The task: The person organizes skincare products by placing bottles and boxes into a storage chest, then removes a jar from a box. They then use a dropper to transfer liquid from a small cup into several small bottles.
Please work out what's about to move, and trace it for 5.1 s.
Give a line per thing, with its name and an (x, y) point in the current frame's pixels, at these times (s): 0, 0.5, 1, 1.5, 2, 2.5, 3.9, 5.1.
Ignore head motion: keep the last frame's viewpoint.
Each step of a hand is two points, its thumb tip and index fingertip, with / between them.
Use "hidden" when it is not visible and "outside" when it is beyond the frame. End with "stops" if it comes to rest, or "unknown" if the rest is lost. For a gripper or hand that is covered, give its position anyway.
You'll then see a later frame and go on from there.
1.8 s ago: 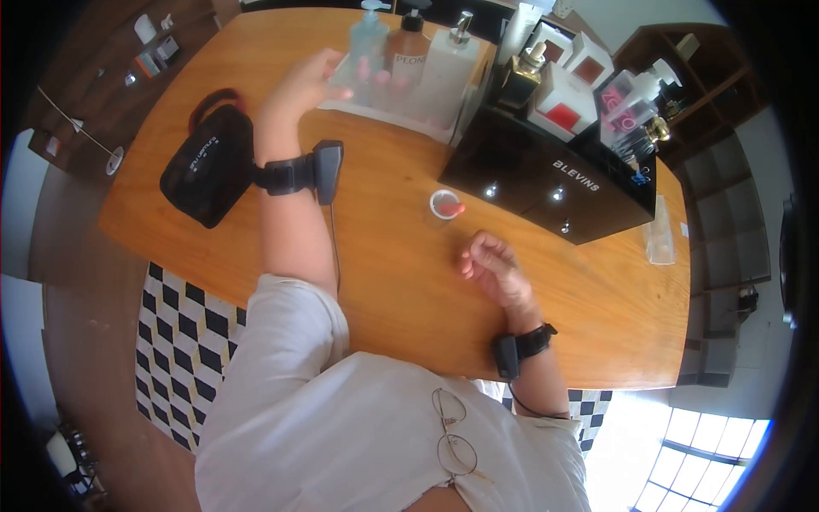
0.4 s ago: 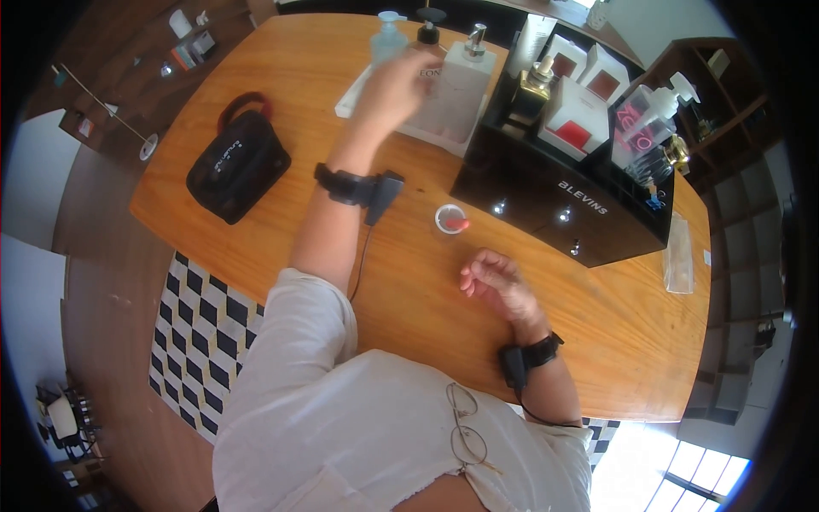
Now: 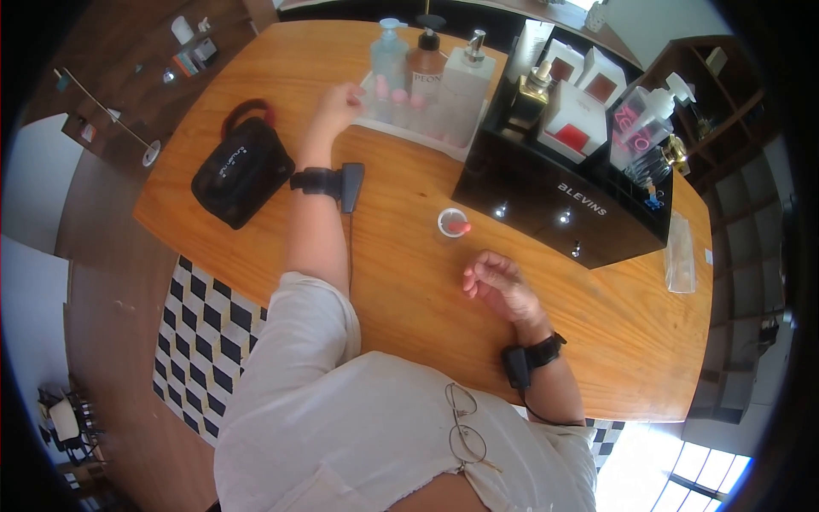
left hand: (363, 107)/(362, 93) (370, 106)/(366, 105) (360, 94)/(360, 98) (359, 94)/(361, 98) (359, 94)/(360, 97) (359, 93)/(361, 96) (359, 94)/(361, 97) (436, 231)/(461, 213)
right hand: (479, 269)/(474, 271) (481, 269)/(474, 271) (484, 268)/(476, 271) (482, 269)/(476, 273) (544, 230)/(537, 243) (535, 233)/(531, 239) (532, 234)/(530, 238) (506, 246)/(500, 250)

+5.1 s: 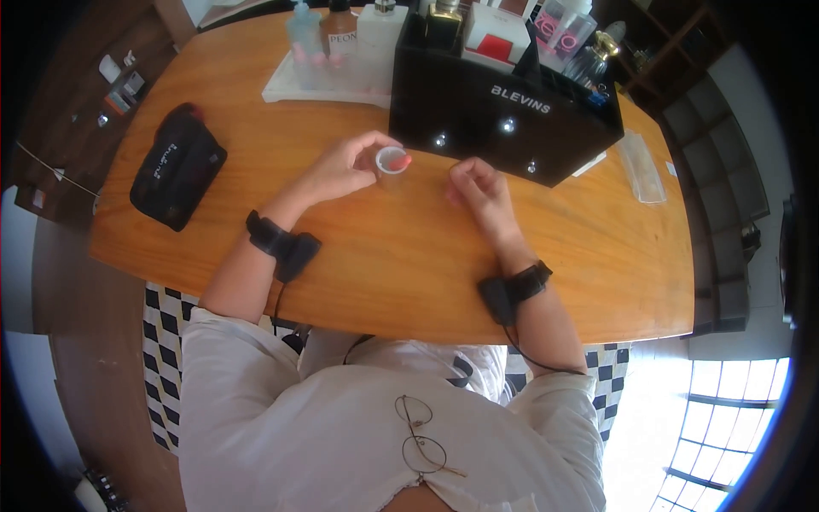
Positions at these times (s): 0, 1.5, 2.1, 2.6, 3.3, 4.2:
small clear plastic cup: (390, 163) (417, 189) stops
dropper with red bulb: (401, 163) (422, 196) (433, 191) (441, 190) stops
left hand: (376, 175)/(398, 151) (413, 208)/(418, 173) stops
right hand: (453, 170)/(449, 176) (431, 208)/(428, 194) (443, 191)/(444, 185) (449, 187)/(453, 186) (442, 195)/(456, 191) (439, 196)/(451, 192)

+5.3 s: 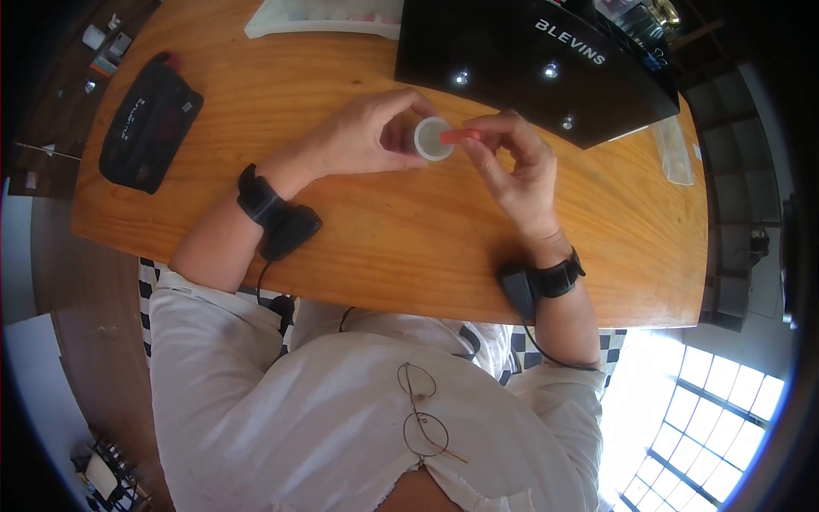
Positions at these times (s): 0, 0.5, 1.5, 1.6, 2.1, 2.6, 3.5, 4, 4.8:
right hand: (464, 141)/(470, 132) (462, 142)/(468, 132) (464, 142)/(464, 128) (463, 144)/(462, 128) (455, 151)/(452, 132) (455, 150)/(456, 137) (454, 152)/(455, 142) (459, 142)/(464, 138) (463, 142)/(473, 142)

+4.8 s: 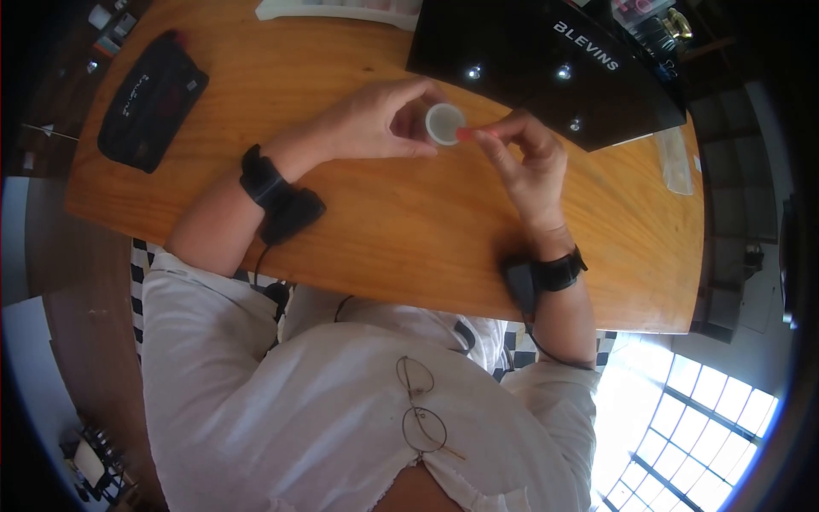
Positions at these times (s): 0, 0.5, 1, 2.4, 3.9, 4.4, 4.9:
right hand: (475, 135)/(484, 136) (471, 135)/(477, 130) (467, 137)/(472, 131) stops

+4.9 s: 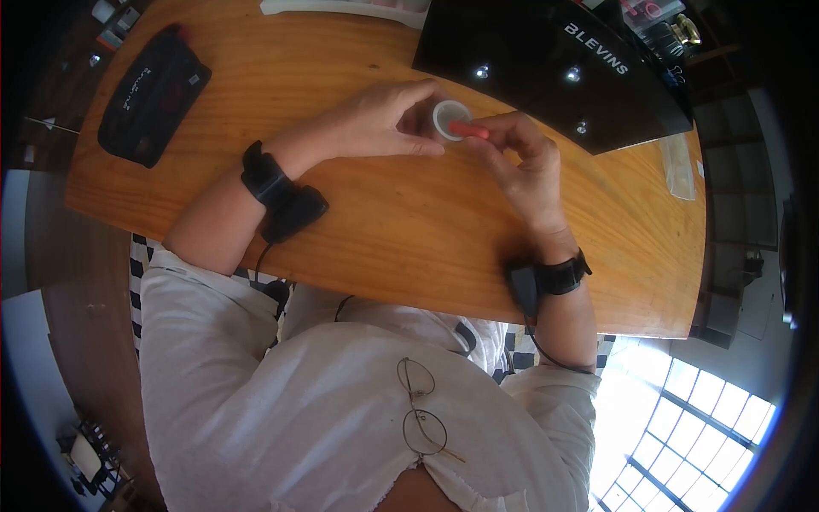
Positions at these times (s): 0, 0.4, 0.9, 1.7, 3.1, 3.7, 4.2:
dropper with red bulb: (468, 131) (468, 131) (469, 131) (468, 130) (472, 131) (483, 126) (485, 129)
right hand: (470, 139)/(475, 128) (471, 139)/(476, 128) (470, 139)/(475, 128) (471, 139)/(476, 128) (476, 139)/(479, 130) (493, 136)/(496, 130) (496, 134)/(503, 133)

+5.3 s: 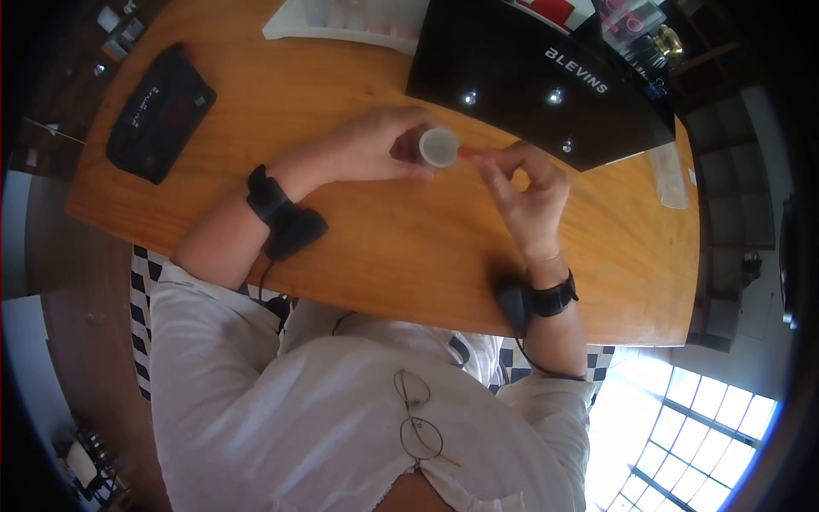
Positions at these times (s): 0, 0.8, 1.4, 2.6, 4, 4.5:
small spray bottle with pink nozzle: hidden outside outside outside (355, 54) (355, 54)
small clear bottle with round pink cap: hidden (332, 3) (332, 3) (332, 3) (330, 6) outside
left hand: (429, 178)/(436, 140) (420, 160)/(433, 114) (289, 2)/outside outside (340, 15)/(327, 4) outside
right hand: (479, 160)/(483, 157) (475, 149)/(475, 138) (499, 132)/(492, 161) (491, 132)/(485, 158) stops

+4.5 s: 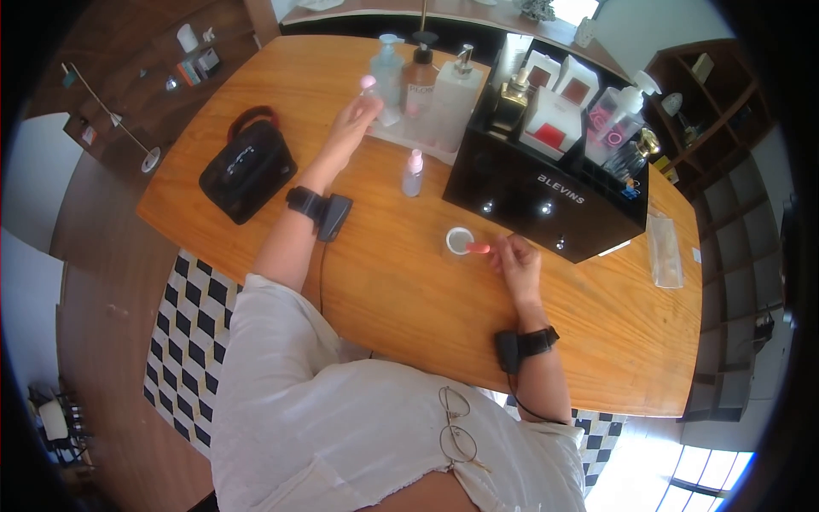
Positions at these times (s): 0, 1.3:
small clear bottle with round pink cap: (370, 95) (407, 198)
left hand: (379, 104)/(381, 104) (405, 214)/(408, 194)

